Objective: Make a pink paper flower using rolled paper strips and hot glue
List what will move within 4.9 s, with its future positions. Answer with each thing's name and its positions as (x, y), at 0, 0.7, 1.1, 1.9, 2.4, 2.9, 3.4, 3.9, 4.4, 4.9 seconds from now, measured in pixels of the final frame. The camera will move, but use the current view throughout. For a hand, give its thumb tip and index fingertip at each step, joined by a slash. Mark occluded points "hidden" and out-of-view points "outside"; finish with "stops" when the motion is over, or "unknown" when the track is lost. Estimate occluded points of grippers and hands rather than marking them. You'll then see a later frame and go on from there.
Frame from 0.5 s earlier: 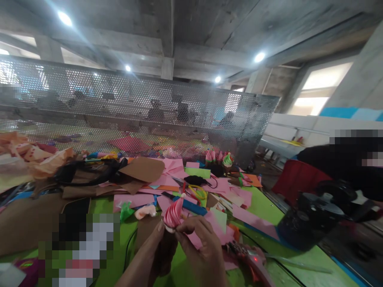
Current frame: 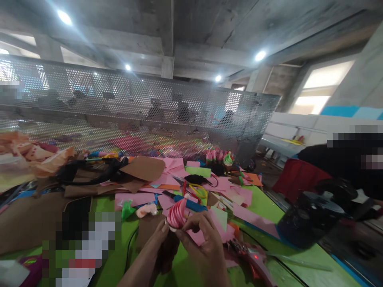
left hand: (169, 218)/(173, 218) (172, 227)/(169, 219) (169, 222)/(173, 217) (168, 221)/(173, 215) (170, 224)/(172, 219) (167, 222)/(172, 220) (171, 226)/(173, 225) (171, 225)/(176, 219) (168, 223)/(171, 230) (173, 224)/(176, 224)

